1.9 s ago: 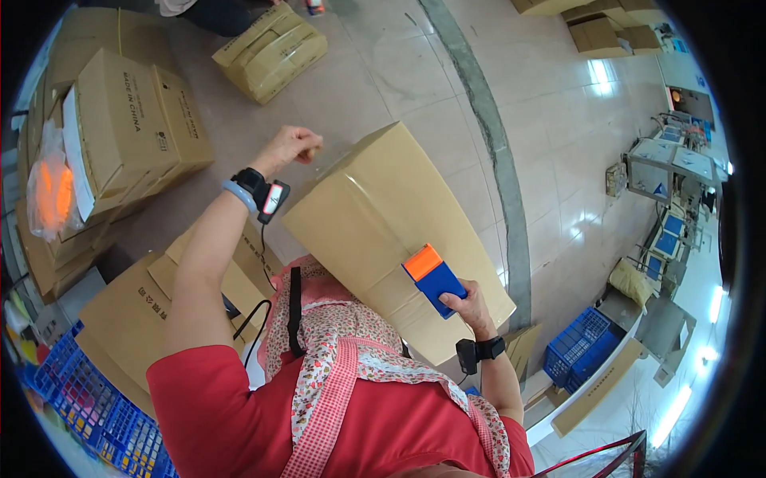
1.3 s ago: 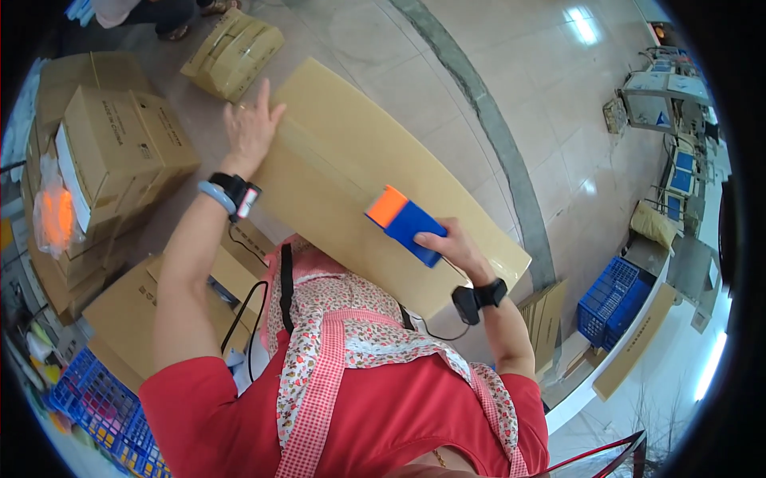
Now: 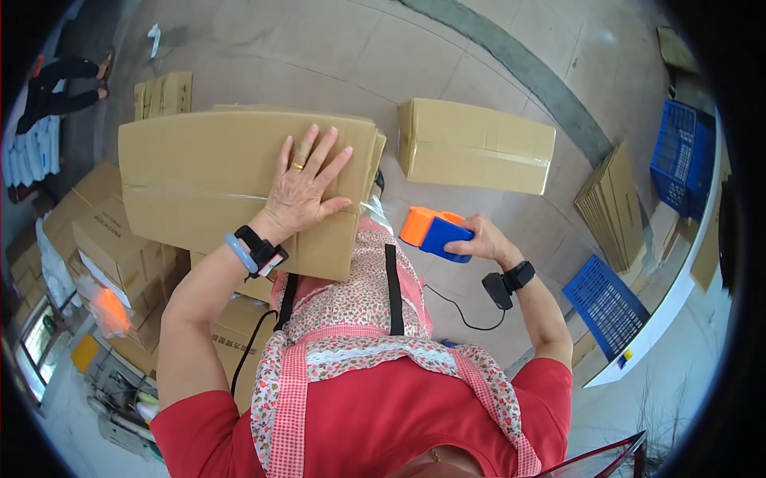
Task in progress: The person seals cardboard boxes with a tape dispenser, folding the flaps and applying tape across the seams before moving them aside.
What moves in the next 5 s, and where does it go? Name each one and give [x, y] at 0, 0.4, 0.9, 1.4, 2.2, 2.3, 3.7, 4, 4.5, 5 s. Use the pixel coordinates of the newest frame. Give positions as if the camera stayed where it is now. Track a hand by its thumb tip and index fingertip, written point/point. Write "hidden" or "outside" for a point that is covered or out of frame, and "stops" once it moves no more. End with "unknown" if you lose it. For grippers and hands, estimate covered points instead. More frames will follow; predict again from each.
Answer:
orange and blue tape dispenser: [434, 233] [402, 196] [442, 252] [371, 309] [338, 302] [338, 296] [336, 327] [338, 303] [348, 310] [279, 232]
left hand: [347, 200]/[349, 149] [358, 248]/[359, 223] [239, 175]/[224, 133] [197, 186]/[203, 166] [386, 85]/[377, 90] [387, 82]/[378, 86] [378, 115]/[376, 108] [381, 118]/[378, 110] [385, 125]/[378, 110] [385, 129]/[379, 119]
right hand: [447, 247]/[454, 239] [396, 220]/[412, 209] [438, 257]/[456, 262] [354, 333]/[369, 325] [327, 333]/[338, 320] [325, 327]/[337, 314] [329, 343]/[334, 330] [333, 317]/[338, 307] [323, 318]/[338, 325] [331, 264]/[357, 247]

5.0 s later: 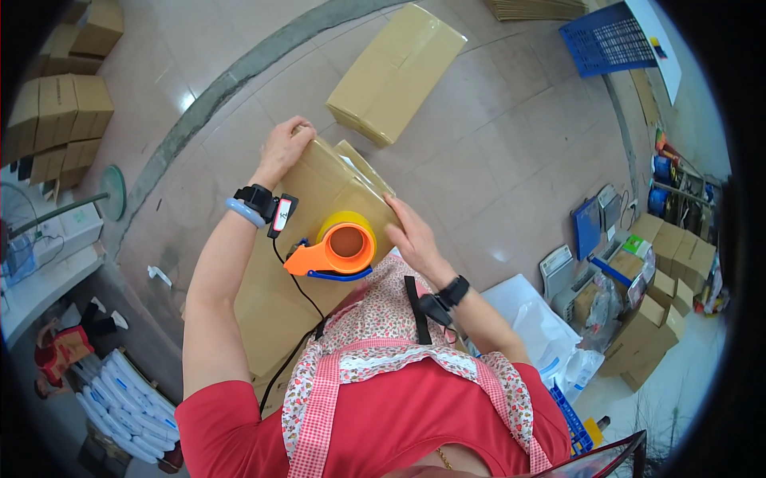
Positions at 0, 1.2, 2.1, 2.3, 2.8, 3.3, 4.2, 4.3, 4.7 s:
orange and blue tape dispenser: [334, 251] [329, 245] [256, 389] [252, 393] [285, 395] [332, 415] [338, 385] [346, 385] [354, 384]
left hand: [313, 127]/[307, 130] [289, 251]/[299, 239] [228, 379]/[237, 376] [228, 376]/[236, 375] [179, 303]/[184, 303] [200, 304]/[205, 301] [194, 314]/[212, 297] [195, 312]/[211, 295] [245, 370]/[277, 370]
right hand: [388, 230]/[390, 201] [351, 274]/[349, 256] [264, 410]/[267, 391] [259, 415]/[263, 397] [287, 411]/[294, 401] [330, 424]/[337, 415] [326, 392]/[340, 389] [335, 391]/[349, 388] [349, 391]/[366, 390]

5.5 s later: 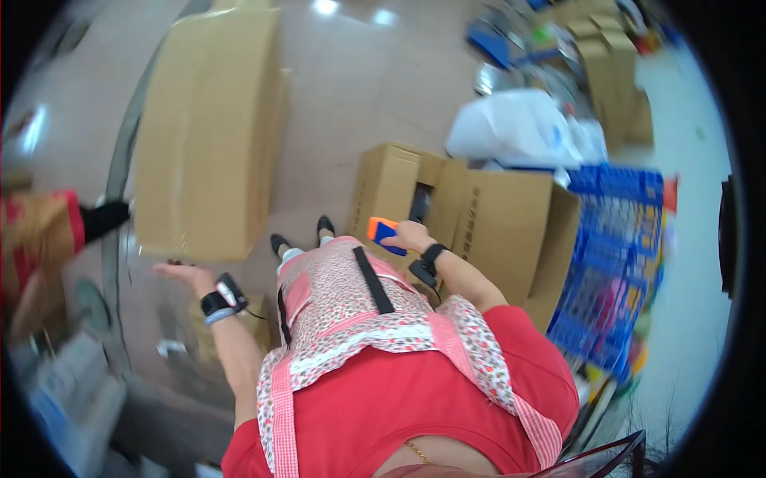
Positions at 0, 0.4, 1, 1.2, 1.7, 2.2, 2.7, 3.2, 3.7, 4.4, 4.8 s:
orange and blue tape dispenser: [387, 234] [389, 267] [391, 316] [379, 320] [389, 307] [419, 284] [383, 278] [391, 300] [406, 269] [377, 187] [366, 168]
cardboard box with a notched flap: [401, 195] [401, 195] [401, 195] [401, 218] [385, 218] [375, 211] [368, 211] [355, 218] [337, 210] [350, 189] [349, 192]
left hand: [156, 268]/[167, 245] [116, 260]/[126, 252] [435, 185]/[450, 171] [445, 207]/[460, 202] [439, 210]/[447, 213] [416, 204]/[431, 208] [424, 159]/[426, 146] [404, 156]/[386, 147] [356, 125]/[341, 122] [350, 120]/[344, 110] [350, 119]/[338, 112]
right hand: [384, 244]/[401, 239] [384, 279]/[395, 279] [382, 320]/[386, 325] [371, 324]/[375, 328] [379, 307]/[382, 315] [409, 284]/[418, 292] [371, 278]/[381, 284] [396, 296]/[388, 301] [406, 265]/[402, 270] [378, 191]/[378, 194] [370, 174]/[370, 175]

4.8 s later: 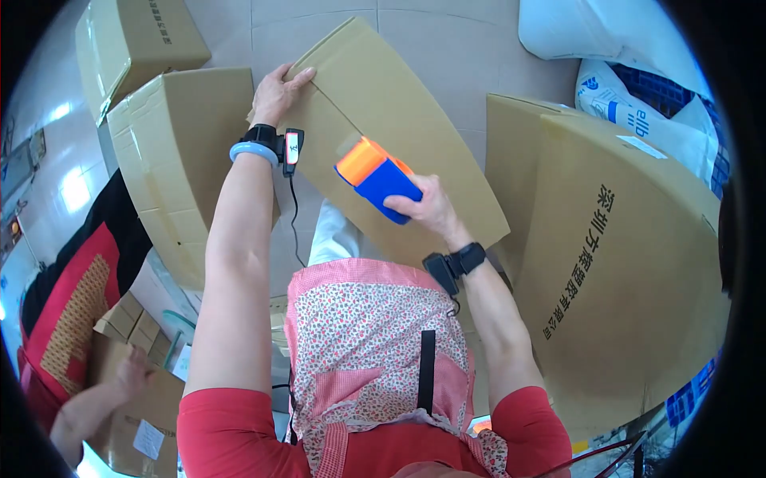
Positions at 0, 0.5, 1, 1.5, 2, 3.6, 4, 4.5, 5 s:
orange and blue tape dispenser: [379, 180] [384, 172] [387, 172] [406, 181] [406, 183] [476, 283] [475, 269] [446, 307] [403, 310]
left hand: [312, 71]/[289, 64] [359, 117]/[358, 121] [336, 107]/[337, 113] [269, 38]/[270, 45] [299, 48]/[290, 43] [432, 212]/[451, 205] [449, 277]/[460, 262] [402, 133]/[423, 105] [375, 146]/[381, 138]
right hand: [389, 198]/[392, 187] [389, 190]/[393, 183] [394, 191]/[398, 185] [409, 195]/[415, 193] [411, 197]/[417, 194] [475, 288]/[480, 288] [460, 256]/[457, 251] [443, 307]/[445, 314] [398, 318]/[399, 319]

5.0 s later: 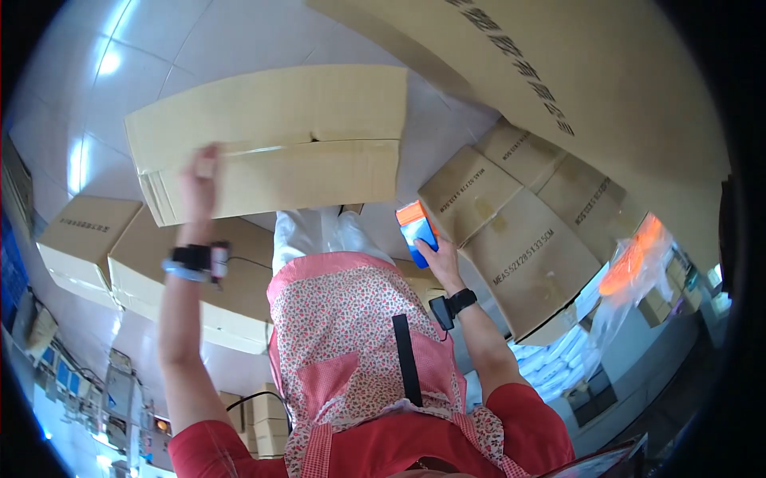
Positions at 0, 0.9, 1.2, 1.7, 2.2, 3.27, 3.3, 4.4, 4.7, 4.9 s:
orange and blue tape dispenser: [418, 233] [387, 244] [384, 211] [372, 256] [364, 217] [395, 190] [397, 180] [290, 271] [209, 271] [130, 273]
left hand: [216, 155]/[216, 144] [395, 68]/[390, 67] [388, 41]/[383, 36] [379, 43]/[370, 22] [389, 203]/[415, 191] [409, 68]/[397, 57] [404, 67]/[394, 54] [259, 251]/[287, 235] [216, 246]/[231, 226] [166, 226]/[175, 204]
right hand: [416, 245]/[425, 244] [386, 260]/[388, 253] [383, 230]/[382, 225] [376, 267]/[371, 264] [358, 217]/[363, 225] [375, 181]/[378, 185] [373, 178]/[379, 181] [313, 298]/[316, 251] [229, 317]/[225, 235] [123, 324]/[126, 229]

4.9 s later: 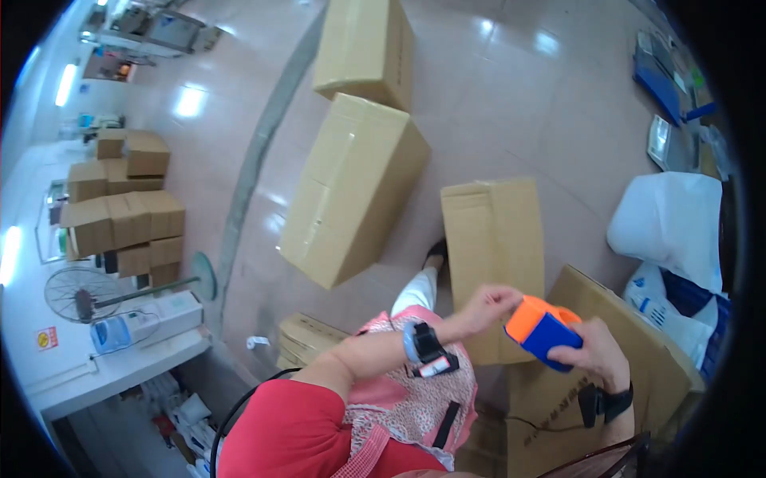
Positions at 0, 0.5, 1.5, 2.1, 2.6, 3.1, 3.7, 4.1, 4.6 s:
orange and blue tape dispenser: [545, 333] [570, 177] [584, 165] [556, 180] [557, 213] [548, 223] stops
cardboard box with a notched flap: [493, 263] [493, 263] [493, 263] [493, 263] [493, 263] [475, 257] [471, 251] [468, 250] [476, 259]
left hand: [513, 294]/[519, 297] [414, 194]/[419, 200] [421, 198]/[425, 202] [410, 196]/[398, 196] [426, 189]/[431, 198] [518, 192]/[524, 175] [458, 186]/[452, 178] [438, 180]/[430, 172] [529, 203]/[523, 196]
right hand: [549, 352]/[559, 338] [575, 182]/[592, 178] [584, 166]/[595, 161] [550, 180]/[565, 177] [548, 215]/[557, 225] [542, 224]/[546, 235] [539, 224]/[542, 236] stops

